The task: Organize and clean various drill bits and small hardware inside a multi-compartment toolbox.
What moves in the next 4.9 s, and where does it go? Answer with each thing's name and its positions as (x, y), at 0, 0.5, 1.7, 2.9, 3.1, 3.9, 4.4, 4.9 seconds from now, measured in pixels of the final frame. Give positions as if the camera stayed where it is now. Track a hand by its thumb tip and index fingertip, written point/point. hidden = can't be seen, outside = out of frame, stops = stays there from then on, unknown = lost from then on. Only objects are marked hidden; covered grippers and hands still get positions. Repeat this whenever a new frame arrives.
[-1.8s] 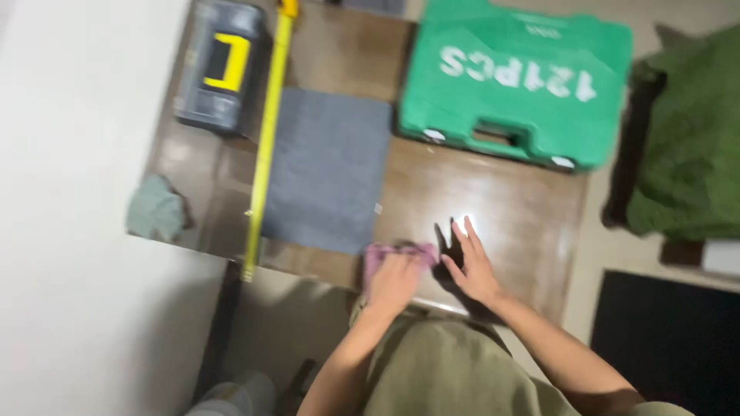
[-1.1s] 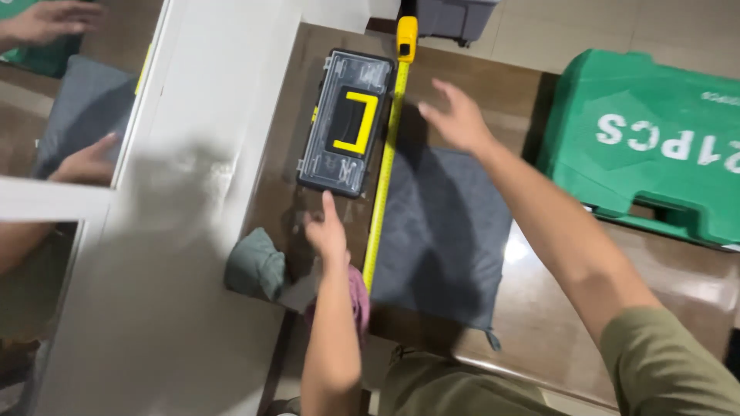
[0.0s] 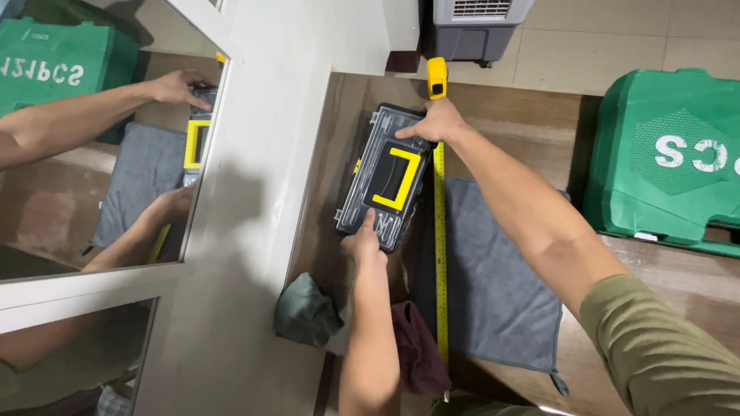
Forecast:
small black toolbox with clear lid and yellow handle: (386, 177) (385, 177) (685, 293) (687, 269) (686, 263) stops
pink cloth: (419, 348) (419, 348) (419, 348) (419, 348) (399, 317) (386, 308) stops
yellow tape measure with extended blade: (439, 208) (439, 208) (439, 208) (439, 208) (459, 184) (445, 179) stops
left hand: (369, 210)/(367, 216) (368, 211)/(362, 219) (600, 277)/(565, 250) (468, 268)/(451, 257) (421, 290)/(406, 279) (452, 265)/(438, 253) (669, 297)/(659, 272) (671, 373)/(659, 347)
right hand: (399, 137)/(426, 113) (397, 144)/(423, 129) (708, 302)/outside outside outside (725, 336)/outside (737, 327)/outside outside

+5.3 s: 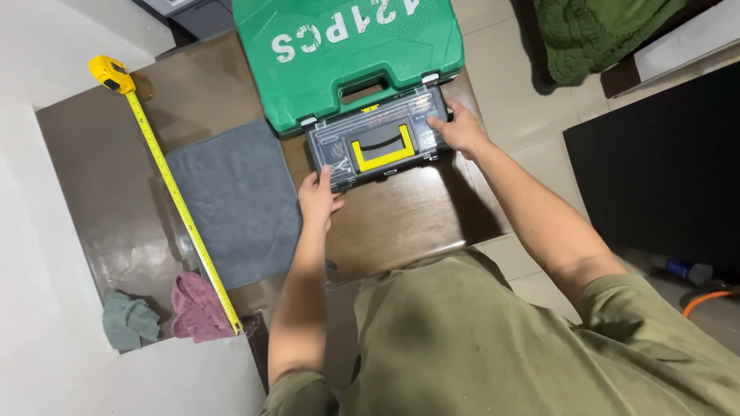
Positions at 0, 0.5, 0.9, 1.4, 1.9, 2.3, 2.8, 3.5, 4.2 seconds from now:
small black toolbox with clear lid and yellow handle: (380, 140) (389, 155) (400, 180) (402, 170) (407, 171) (399, 170) (382, 142) (383, 134) (383, 136)
left hand: (327, 168)/(325, 173) (335, 161)/(328, 159) (358, 149)/(349, 133) (368, 150)/(359, 153) (415, 228)/(415, 223) (385, 224)/(382, 223) (327, 138)/(309, 136) (335, 178)/(331, 188) (340, 180)/(332, 186)
right hand: (429, 118)/(441, 99) (443, 157)/(461, 141) (439, 229)/(452, 208) (433, 203)/(435, 192) (396, 114)/(391, 98) (419, 114)/(420, 101) (441, 141)/(453, 128) (447, 128)/(457, 119) (451, 139)/(447, 142)

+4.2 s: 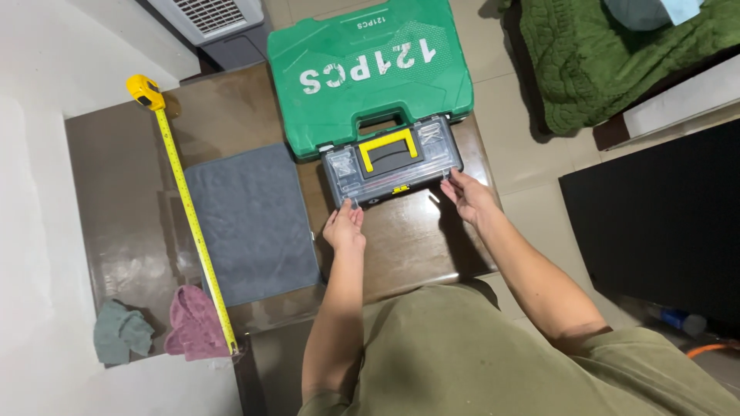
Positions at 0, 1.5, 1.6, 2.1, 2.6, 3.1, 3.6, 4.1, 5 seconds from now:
left hand: (348, 201)/(339, 207) (346, 200)/(337, 207) (346, 201)/(337, 207) (348, 205)/(344, 208) (347, 206)/(343, 208) (346, 199)/(344, 202) (339, 175)/(336, 184) (320, 89)/(313, 94) (332, 175)/(327, 171)
right hand: (454, 169)/(450, 172) (450, 176)/(459, 175) (450, 175)/(458, 174) (451, 176)/(459, 173) (451, 174)/(458, 173) (451, 172)/(461, 170) (455, 146)/(461, 135) (443, 66)/(432, 65) (455, 144)/(451, 141)

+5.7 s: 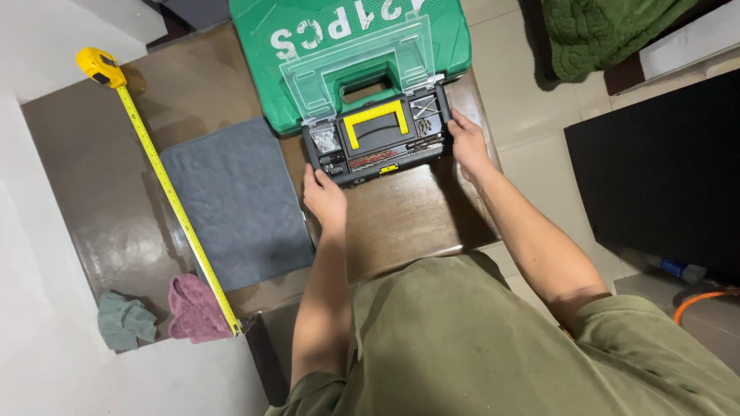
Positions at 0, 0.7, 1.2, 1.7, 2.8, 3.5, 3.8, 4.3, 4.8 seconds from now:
gray square cloth: (237, 203) (237, 203) (239, 211) (270, 237) stops
thick dark drill bit: hidden hidden hidden hidden hidden hidden hidden (411, 149) (344, 159)
left hand: (318, 171)/(309, 164) (375, 168)/(371, 163) (306, 253)/(297, 245) (345, 276)/(327, 266) (396, 158)/(392, 156) (398, 150)/(393, 151) (399, 149)/(394, 150) (412, 141)/(407, 151) (268, 181)/(255, 175)
right hand: (450, 122)/(450, 110) (446, 152)/(451, 135) (368, 246)/(356, 232) (310, 248)/(294, 216) (441, 146)/(441, 138) (428, 150)/(436, 149) (429, 152)/(432, 143) (431, 152)/(434, 141) (438, 157)/(436, 142)

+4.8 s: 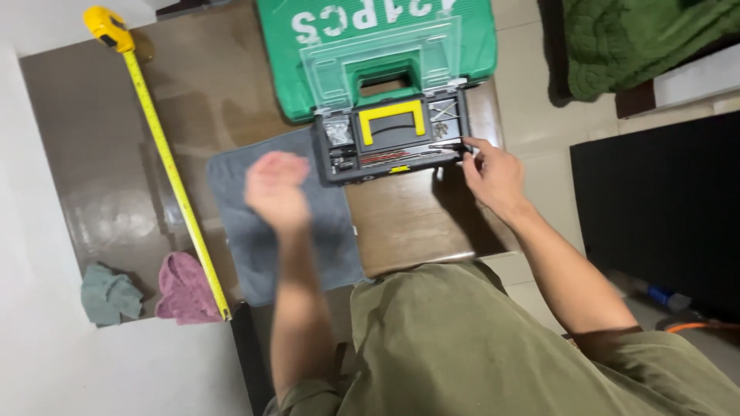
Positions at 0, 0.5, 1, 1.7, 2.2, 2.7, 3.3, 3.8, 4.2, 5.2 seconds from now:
thick dark drill bit: (364, 148) (309, 150) (300, 147) stops
dark tapered drill bit: hidden hidden hidden hidden (445, 143) (306, 161) stops
left hand: (290, 162)/(277, 154) (297, 151)/(293, 149) (428, 170)/(423, 167) (442, 151)/(429, 150) (436, 145)/(427, 149) (289, 161)/(288, 163) (407, 167)/(405, 161) (437, 158)/(429, 148) (438, 157)/(430, 154) (304, 181)/(302, 176)
right hand: (467, 157)/(466, 141) (480, 167)/(481, 153) (462, 155)/(464, 152) (467, 149)/(466, 151) (454, 150)/(454, 141) (439, 170)/(440, 160) (452, 164)/(452, 142) (453, 161)/(453, 143) (453, 160)/(455, 148) (433, 166)/(436, 150)

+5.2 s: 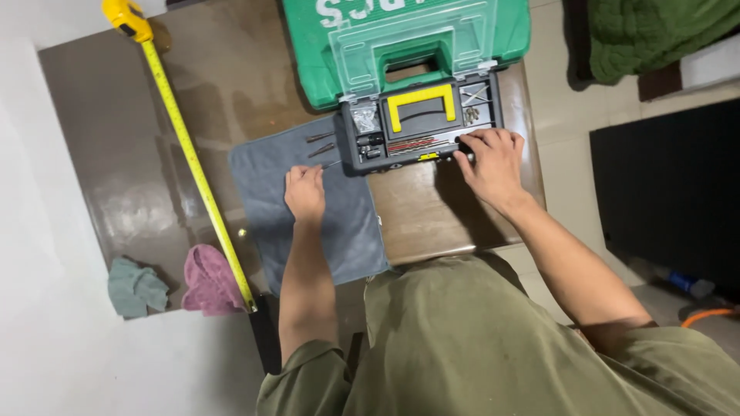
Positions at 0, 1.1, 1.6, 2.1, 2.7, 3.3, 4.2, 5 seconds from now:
thin red stick: (413, 144) (409, 140) (399, 175) (345, 179) (336, 185) (328, 192) stops
slim silver twist drill bit: hidden hidden hidden hidden hidden (420, 149) (337, 196) (330, 207)
left hand: (322, 172)/(320, 167) (402, 165)/(396, 152) (387, 199)/(385, 188) (331, 186)/(330, 184) (365, 173)/(364, 166) (411, 159)/(408, 140) (331, 205)/(328, 194) (386, 177)/(380, 165)
right hand: (457, 155)/(461, 139) (434, 139)/(441, 141) (422, 170)/(426, 169) (400, 184)/(404, 179) (433, 152)/(445, 140) (436, 140)/(441, 142) (441, 146)/(443, 139) (430, 136)/(441, 141)

